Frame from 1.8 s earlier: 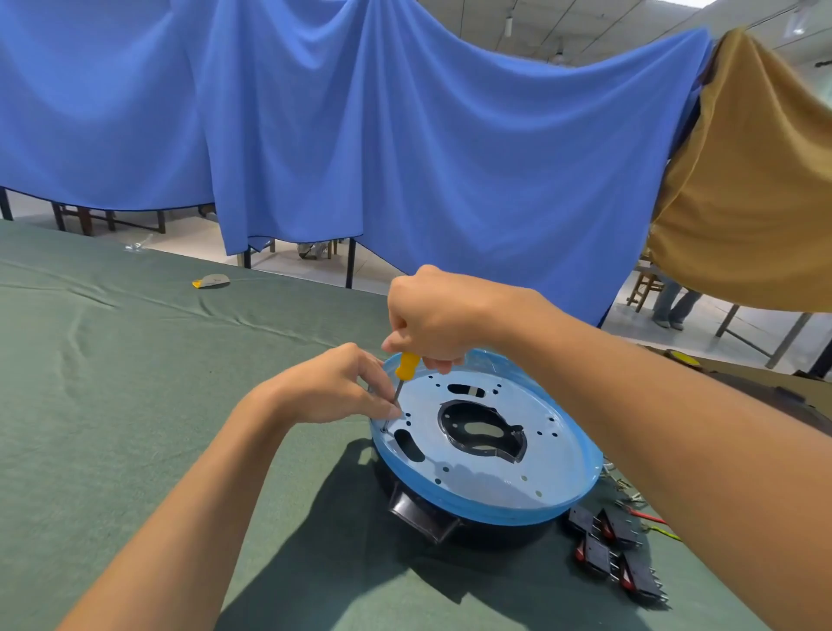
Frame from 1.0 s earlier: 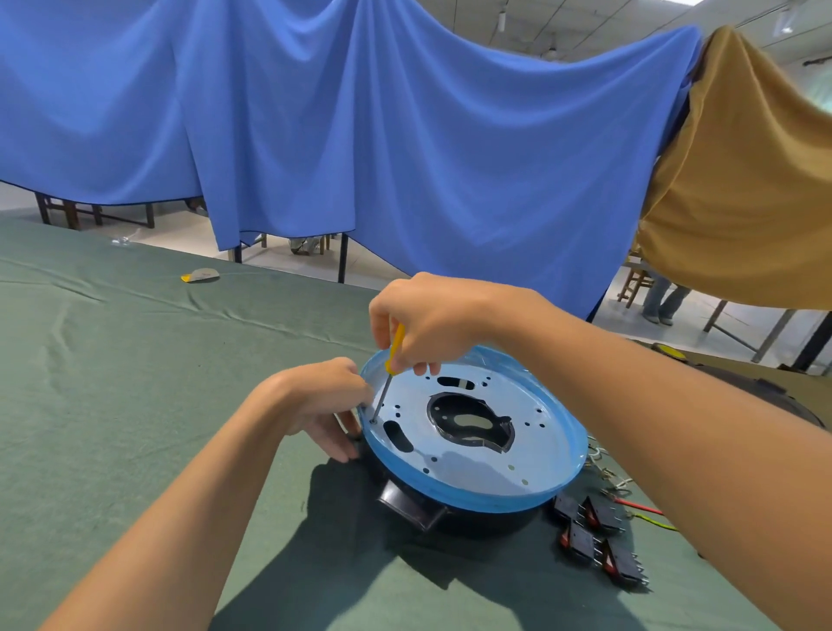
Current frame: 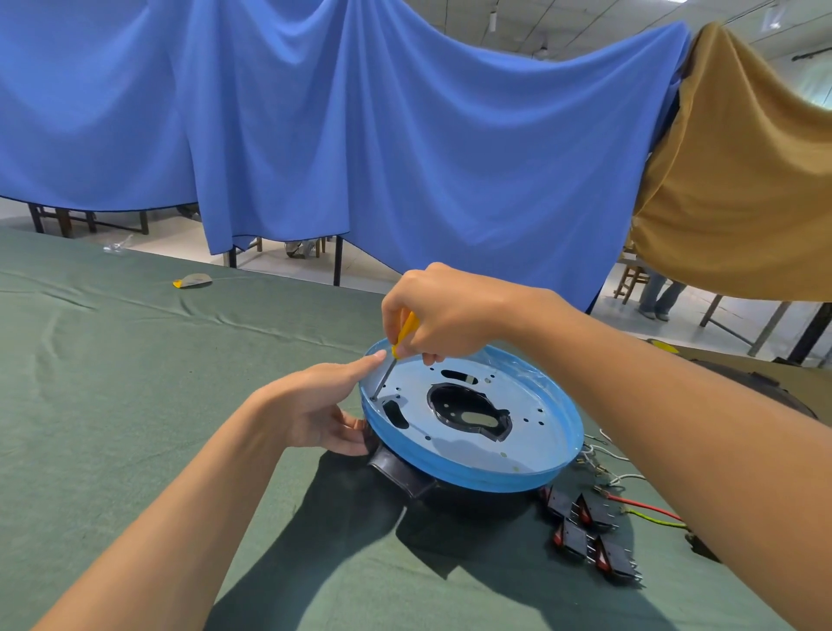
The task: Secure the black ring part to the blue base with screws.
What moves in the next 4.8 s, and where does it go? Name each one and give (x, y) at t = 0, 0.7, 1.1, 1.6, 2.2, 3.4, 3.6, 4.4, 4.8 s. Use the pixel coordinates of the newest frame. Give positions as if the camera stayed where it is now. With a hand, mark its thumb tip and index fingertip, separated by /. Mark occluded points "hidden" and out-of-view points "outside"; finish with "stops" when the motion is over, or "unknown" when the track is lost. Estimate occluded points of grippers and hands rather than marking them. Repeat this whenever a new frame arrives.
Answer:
yellow-handled screwdriver: (399, 346) (391, 341) (392, 341) (396, 341) (387, 341) (381, 340) (386, 340) (385, 336) (393, 336)
left hand: (390, 358)/(384, 394) (389, 356)/(374, 395) (390, 355)/(371, 396) (378, 346)/(381, 392) (376, 351)/(380, 394) (375, 352)/(377, 394) (375, 354)/(376, 395) (381, 352)/(378, 393) (382, 349)/(378, 395)
right hand: (397, 344)/(396, 346) (397, 342)/(383, 343) (397, 341)/(385, 342) (395, 323)/(390, 315) (363, 320)/(383, 299) (362, 315)/(376, 284) (370, 307)/(383, 284) (376, 318)/(378, 294) (368, 311)/(389, 291)

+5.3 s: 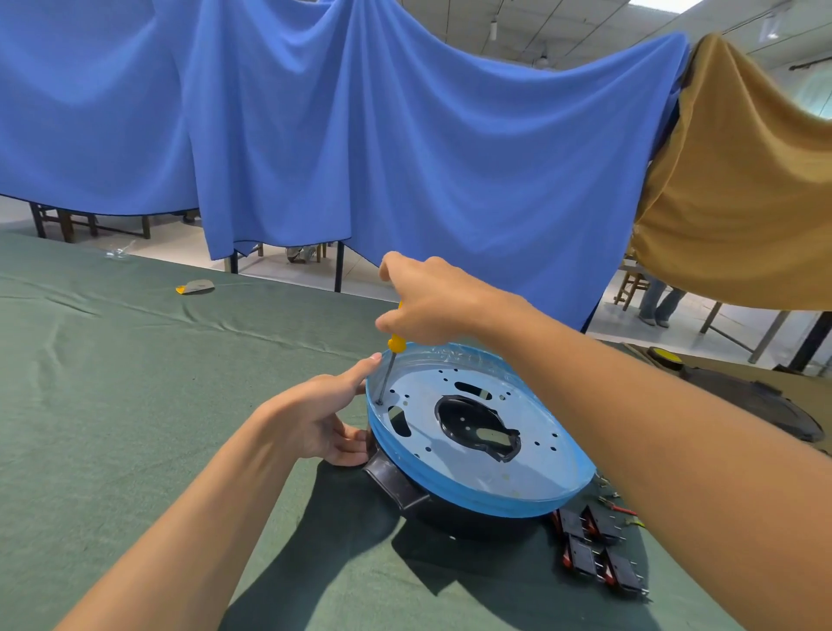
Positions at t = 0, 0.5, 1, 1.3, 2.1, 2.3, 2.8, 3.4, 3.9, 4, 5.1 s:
right hand: (385, 313)/(390, 289) (373, 312)/(396, 294) (387, 325)/(407, 325) (398, 317)/(403, 316) (381, 337)/(417, 336) (379, 333)/(384, 327) (377, 313)/(385, 280) (389, 319)/(397, 292) (376, 326)/(392, 294) (391, 323)/(389, 293) (376, 319)/(392, 301)

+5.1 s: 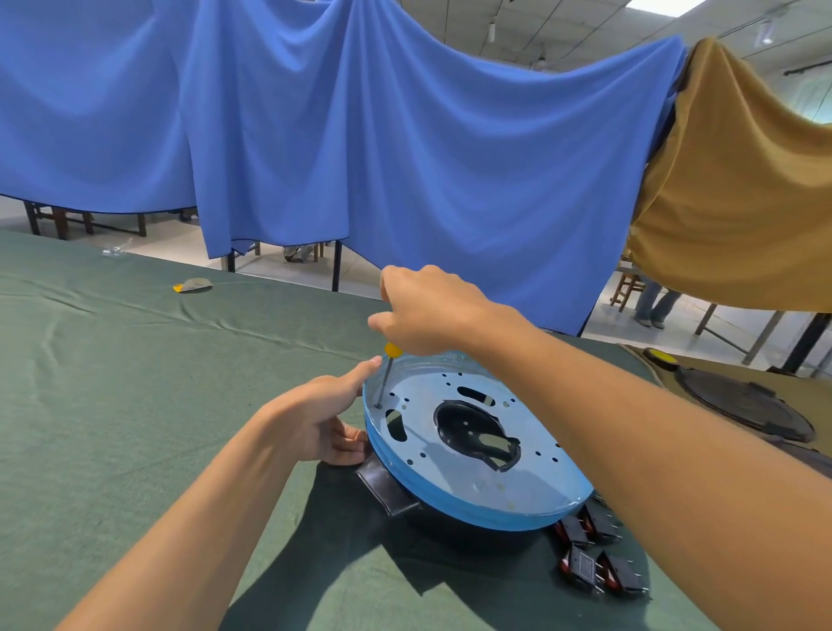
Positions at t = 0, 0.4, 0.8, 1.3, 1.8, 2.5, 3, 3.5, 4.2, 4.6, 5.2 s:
blue round base with black ring: (478, 442) (478, 443) (477, 442) (479, 442) (478, 442) (478, 443) (478, 443) (478, 441) (465, 441) (462, 434) (440, 337)
yellow-handled screwdriver: (393, 351) (391, 350) (394, 351) (396, 349) (397, 350) (396, 349) (397, 352) (474, 340) (538, 423) (578, 415) (600, 408)
left hand: (386, 359)/(380, 408) (385, 359)/(378, 408) (385, 360)/(377, 409) (386, 360)/(378, 411) (386, 359)/(378, 411) (387, 360)/(381, 411) (384, 359)/(379, 408) (384, 403)/(379, 404) (376, 410)/(378, 409) (368, 400)/(378, 398) (363, 291)/(372, 271)
right hand: (375, 318)/(391, 301) (364, 323)/(391, 295) (385, 326)/(399, 302) (382, 322)/(393, 297) (378, 319)/(403, 302) (370, 321)/(393, 298) (388, 329)/(395, 298) (468, 306)/(474, 302) (549, 395)/(554, 392) (595, 395)/(593, 399) (622, 396)/(617, 399)

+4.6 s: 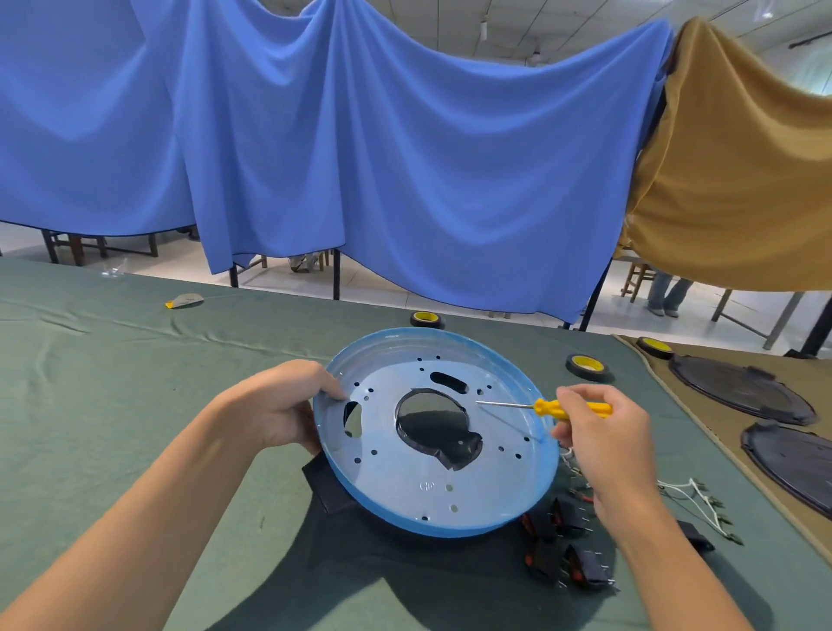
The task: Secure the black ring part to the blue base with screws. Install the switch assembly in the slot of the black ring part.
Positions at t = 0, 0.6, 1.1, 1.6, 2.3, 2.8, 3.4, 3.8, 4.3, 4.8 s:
blue round base with black ring: (434, 432) (397, 337) (425, 334) (404, 398) (400, 416) (401, 412) (395, 409) (383, 392) (378, 391) (375, 391)
yellow-handled screwdriver: (546, 407) (569, 400) (581, 400) (588, 400) (568, 406) (546, 427) (513, 444) (507, 448) (515, 461) (515, 461)
left hand: (338, 402)/(350, 401) (319, 296)/(323, 276) (344, 377)/(382, 357) (390, 409)/(386, 380) (403, 480)/(376, 440) (439, 412)/(417, 416) (478, 433)/(455, 391) (448, 422)/(429, 380) (457, 416)/(430, 379) (434, 411)/(429, 379)
right hand: (560, 386)/(559, 390) (588, 386)/(583, 389) (600, 388)/(596, 391) (614, 388)/(606, 394) (592, 395)/(582, 400) (540, 410)/(553, 426) (509, 439)/(519, 436) (511, 449)/(513, 444) (532, 413)/(530, 417) (602, 402)/(591, 395)

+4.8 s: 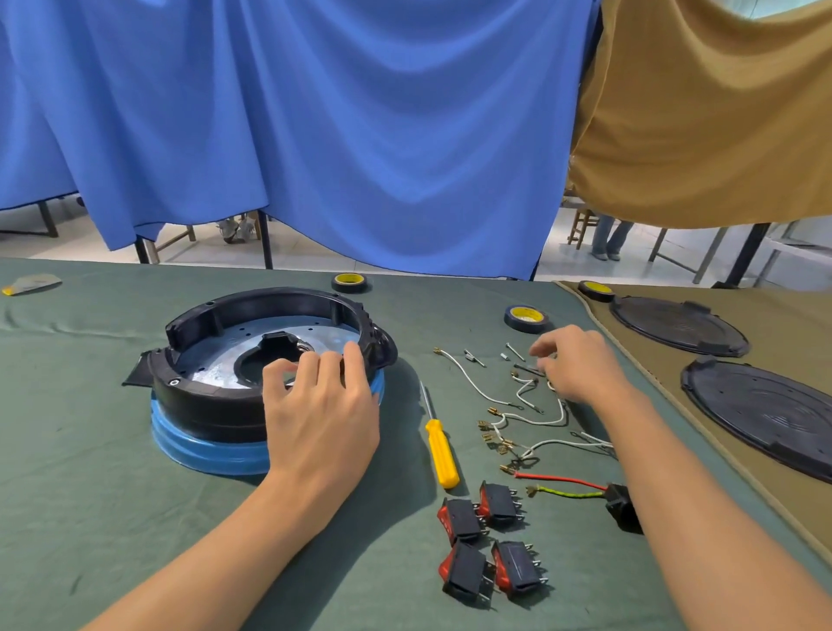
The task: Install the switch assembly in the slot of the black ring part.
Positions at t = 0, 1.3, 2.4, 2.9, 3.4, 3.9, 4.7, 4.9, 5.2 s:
blue round base with black ring: (264, 377) (264, 377) (264, 377) (264, 377) (264, 377) (264, 377) (260, 370) (259, 360) (255, 354)
small metal nut: hidden (437, 335) (342, 356) (353, 352) hidden hidden hidden hidden hidden
left hand: (341, 393)/(331, 355) (356, 384)/(326, 377) (351, 382)/(325, 385) (353, 379)/(326, 384) (349, 378)/(325, 354) (339, 392)/(331, 373) (342, 356)/(323, 345) (330, 323)/(316, 314) (324, 306)/(309, 300)
right hand: (540, 358)/(528, 350) (438, 339)/(433, 335) (344, 350)/(337, 352) (374, 338)/(349, 347) (381, 352)/(341, 358) (377, 337)/(380, 344) (386, 340)/(383, 360) (376, 357)/(374, 361) (361, 380)/(351, 367)

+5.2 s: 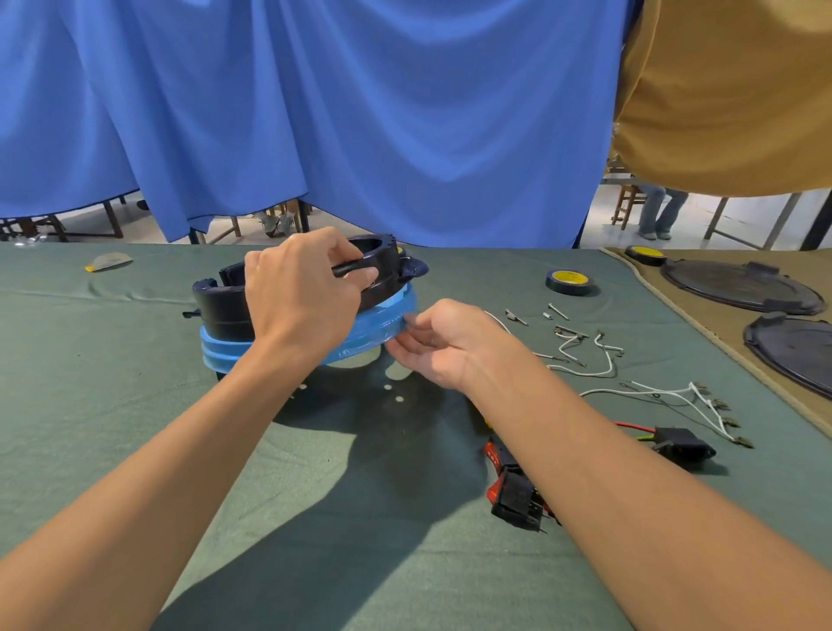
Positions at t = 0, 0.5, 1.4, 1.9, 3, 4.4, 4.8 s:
blue round base with black ring: (306, 304) (308, 309) (323, 316) (329, 319) (331, 317) (329, 229) (347, 295)
small metal screw: (559, 311) (559, 311) (559, 311) hidden (555, 308) (458, 256) (459, 261)
left hand: (369, 254)/(354, 249) (375, 261)/(361, 257) (384, 336)/(365, 283) (379, 359)/(378, 301) (391, 356)/(382, 299) (242, 144)/(242, 156) (242, 255)/(246, 291)
right hand: (405, 331)/(394, 317) (407, 328)/(396, 318) (431, 325)/(419, 315) (512, 297)/(507, 305) (566, 330)/(554, 318) (454, 269)/(448, 249) (455, 279)/(453, 259)

